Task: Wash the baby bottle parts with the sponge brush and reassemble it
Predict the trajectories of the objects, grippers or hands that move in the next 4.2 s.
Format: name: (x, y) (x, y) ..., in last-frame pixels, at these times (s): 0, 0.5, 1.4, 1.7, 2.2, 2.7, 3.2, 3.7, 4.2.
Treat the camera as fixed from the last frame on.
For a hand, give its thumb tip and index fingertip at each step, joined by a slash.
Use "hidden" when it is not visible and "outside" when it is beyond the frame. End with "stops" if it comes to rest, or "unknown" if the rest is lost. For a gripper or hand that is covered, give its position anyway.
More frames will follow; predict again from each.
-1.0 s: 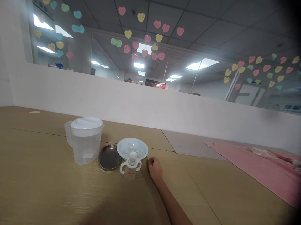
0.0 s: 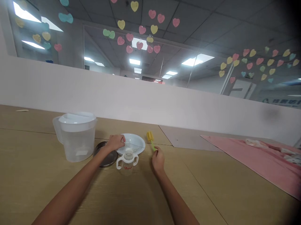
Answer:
yellow sponge brush with green handle: (151, 141) (146, 133) (148, 134) (141, 138) (141, 137) (139, 138) stops
clear straw with white weight: (126, 143) (132, 133) (131, 134) (129, 136) (109, 137) (104, 143) (99, 150) stops
clear dome bottle cap: (128, 142) (128, 142) (128, 142) (128, 142) (128, 142) (128, 142) (128, 142) (132, 125) (137, 130)
left hand: (123, 144)/(124, 142) (134, 134)/(134, 134) (134, 131)/(133, 133) (132, 131)/(131, 131) (110, 131)/(110, 134) unknown
right hand: (156, 151)/(154, 147) (150, 146)/(148, 143) (152, 146)/(150, 144) (147, 149)/(145, 146) (147, 148)/(146, 147) (146, 149)/(145, 149) (146, 150)/(146, 149) stops

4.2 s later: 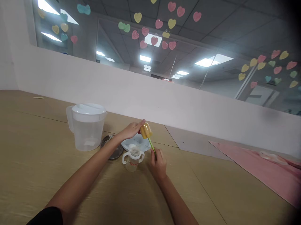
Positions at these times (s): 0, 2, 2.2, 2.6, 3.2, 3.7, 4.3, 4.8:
clear dome bottle cap: (147, 128) hidden (117, 141) stops
clear silicone nipple: hidden hidden hidden (139, 144) (136, 129) (137, 125) (137, 127) (119, 133)
left hand: (144, 119)/(142, 132) (124, 138)/(126, 136) (137, 142)/(141, 142) (139, 148)/(139, 146) (139, 136)/(139, 125) (137, 130)/(140, 120) (140, 127)/(136, 127) (119, 136)/(119, 133)

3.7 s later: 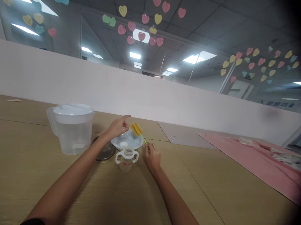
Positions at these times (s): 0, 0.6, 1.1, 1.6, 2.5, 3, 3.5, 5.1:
clear silicone nipple: (128, 122) (128, 125) (109, 132) (104, 150) hidden hidden hidden hidden
white bottle collar ring: (124, 144) (124, 144) (124, 144) (124, 144) (127, 140) (130, 122) (129, 123) (103, 147)
left hand: (128, 128)/(131, 117) (131, 125)/(127, 125) (109, 135)/(110, 132) (105, 146)/(104, 142) (129, 135)/(125, 137) (128, 119)/(128, 123) (129, 120)/(128, 124) (109, 148)/(106, 143)

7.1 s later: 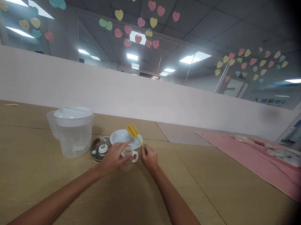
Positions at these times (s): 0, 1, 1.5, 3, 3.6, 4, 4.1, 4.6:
yellow sponge brush with green handle: (136, 136) (136, 136) (137, 137) (146, 141) (143, 143) (143, 140) stops
baby bottle with white handles: (127, 158) (129, 162) (112, 145) (117, 128) (125, 157) stops
left hand: (132, 153)/(131, 143) (132, 172)/(134, 158) (115, 147)/(113, 136) (121, 132)/(118, 123) (128, 165)/(126, 149) (115, 148)/(112, 140) (108, 143)/(107, 140) (103, 145)/(102, 144)
right hand: (143, 146)/(142, 146) (143, 146)/(142, 146) (144, 148)/(141, 145) (151, 146)/(151, 149) (146, 146)/(146, 151) (137, 148)/(136, 144) (136, 148)/(136, 144) (137, 148)/(134, 147)

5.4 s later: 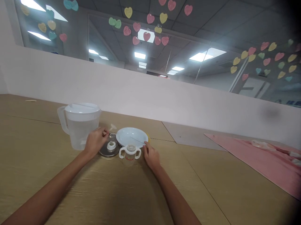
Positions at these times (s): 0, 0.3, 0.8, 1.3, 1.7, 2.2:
clear straw with white weight: (110, 130) (117, 136) (124, 136) (129, 135) (130, 127) (134, 127)
thin wire straw brush: (138, 141) (136, 141) (141, 135) (140, 108) (136, 104) (136, 105)
left hand: (108, 133)/(108, 133) (119, 134)/(120, 133) (127, 137)/(127, 140) (129, 136)/(128, 140) (131, 129)/(130, 134) (133, 126)/(134, 132)
right hand: (145, 146)/(144, 142) (145, 145)/(142, 145) (153, 127)/(152, 130) (159, 103)/(156, 105) (155, 108)/(151, 109) (153, 108)/(148, 108)

